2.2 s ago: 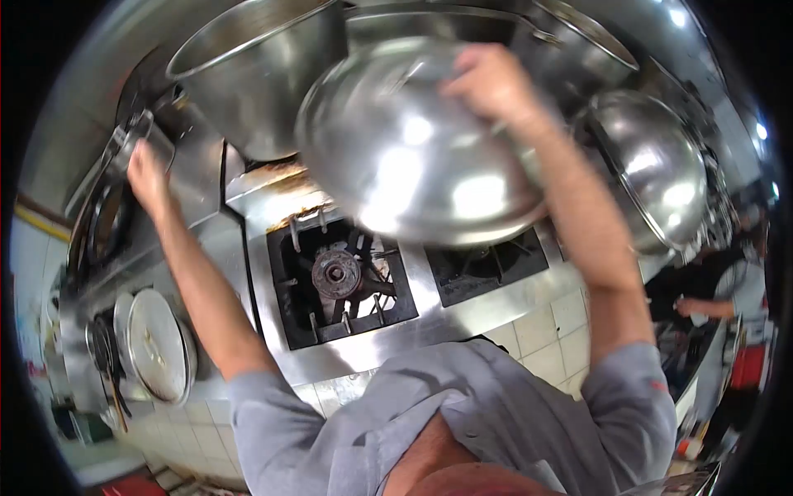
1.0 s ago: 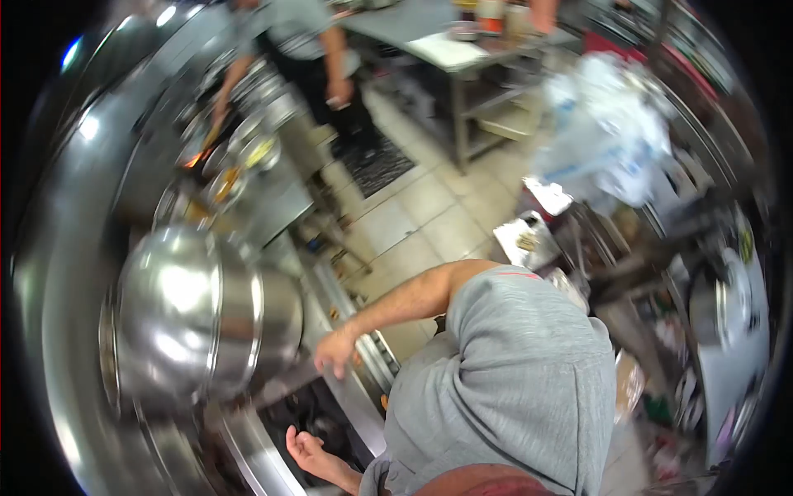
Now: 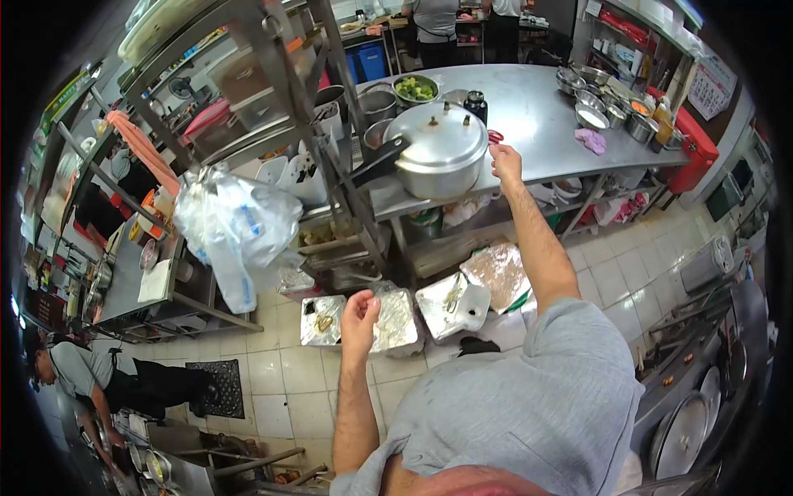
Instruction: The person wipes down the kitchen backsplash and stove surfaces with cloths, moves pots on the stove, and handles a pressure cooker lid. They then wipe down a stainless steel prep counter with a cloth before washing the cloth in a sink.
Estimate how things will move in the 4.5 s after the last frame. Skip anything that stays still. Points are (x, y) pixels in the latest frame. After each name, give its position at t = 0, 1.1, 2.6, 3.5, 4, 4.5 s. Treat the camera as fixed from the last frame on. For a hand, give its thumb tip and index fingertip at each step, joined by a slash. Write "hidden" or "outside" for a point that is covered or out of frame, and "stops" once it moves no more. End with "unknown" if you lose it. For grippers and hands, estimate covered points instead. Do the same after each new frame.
pressure cooker with black handle: (437, 149) (467, 161) hidden hidden hidden hidden
left hand: (376, 301)/(372, 292) (382, 186)/(388, 188) unknown

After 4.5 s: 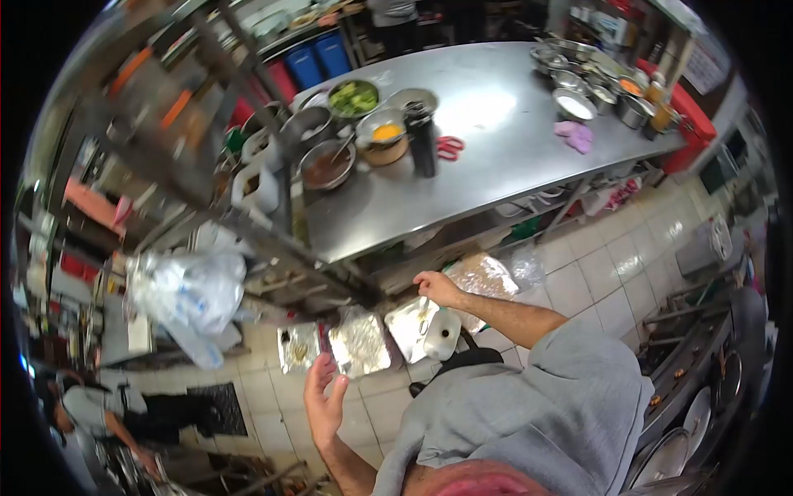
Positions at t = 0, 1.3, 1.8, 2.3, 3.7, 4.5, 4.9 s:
black thermos flask: (421, 139) (419, 145) (474, 174) (559, 164) (589, 142) (548, 167) (449, 251)
light purple cloth: (574, 135) (479, 102) (575, 145) (545, 137) (545, 138) (535, 147) (406, 191)
left hand: (342, 378)/(320, 356) (442, 137)/(411, 133) (506, 169)/(468, 162) (576, 156)/(539, 119) (573, 113)/(557, 88) (550, 149)/(508, 108) (478, 222)/(427, 220)
right hand: (421, 291)/(415, 283) (482, 119)/(476, 107) (590, 155)/(589, 150) (535, 154)/(539, 137) (534, 154)/(537, 138) (524, 160)/(528, 148) (409, 204)/(399, 194)

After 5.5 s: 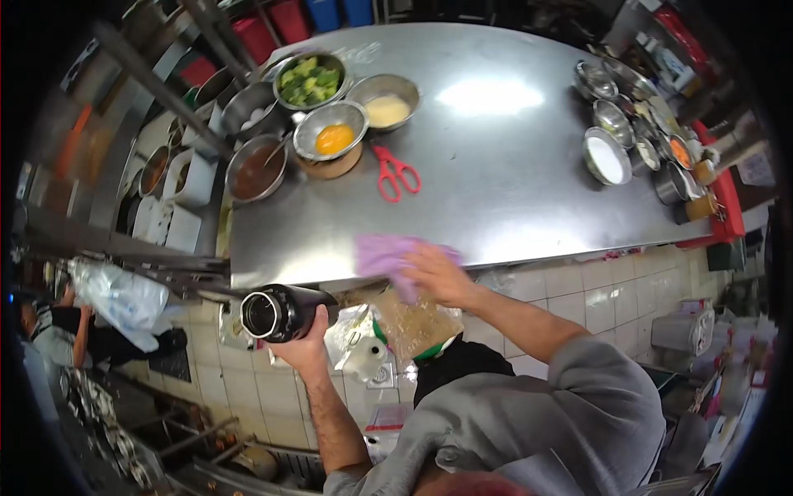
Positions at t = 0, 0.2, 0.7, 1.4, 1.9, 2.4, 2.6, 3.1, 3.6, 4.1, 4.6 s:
black thermos flask: (287, 312) (301, 262) (312, 202) hidden hidden hidden hidden hidden hidden hidden hidden
light purple cloth: (399, 259) (521, 200) (462, 167) (662, 230) (649, 212) (649, 212) (649, 212) hidden hidden hidden hidden
squeeze bottle of amber sauce: (699, 210) (699, 210) (699, 210) (699, 210) (699, 210) (700, 205) (724, 208) (731, 184) hidden hidden hidden
left hand: (321, 308)/(273, 297) (330, 259)/(281, 249) (333, 191)/(295, 188) (543, 263)/(527, 247) (681, 267)/(684, 249) (711, 221)/(709, 194) (735, 219)/(732, 199) (735, 191)/(738, 181) unknown
right hand: (423, 281)/(407, 272) (538, 205)/(536, 189) (444, 171)/(445, 160) (657, 218)/(659, 215) (676, 316)/(675, 313) (681, 330)/(678, 331) (688, 324)/(686, 324) (710, 341)/(708, 342) unknown

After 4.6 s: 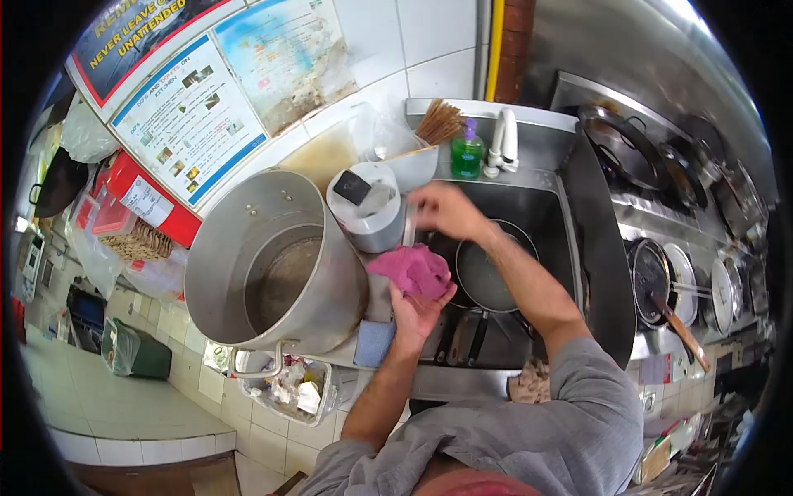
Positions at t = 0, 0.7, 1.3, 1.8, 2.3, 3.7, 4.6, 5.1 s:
bright pink cloth: (413, 270) (423, 295) (402, 299) (437, 278) (462, 239) (475, 159) (491, 212) (503, 214)
left hand: (392, 273)/(425, 260) (418, 304)/(421, 292) (371, 296)/(400, 284) (434, 272)/(434, 259) (438, 221)/(457, 215) (454, 134)/(467, 125) (470, 187)/(490, 187) (483, 187)/(504, 189)
right hand: (417, 226)/(409, 204) (385, 144)/(385, 145) (382, 145)/(384, 147) (386, 131)/(391, 134) (460, 245)/(456, 239) (464, 123)/(467, 123) (505, 165)/(506, 164) (502, 165)/(507, 159)

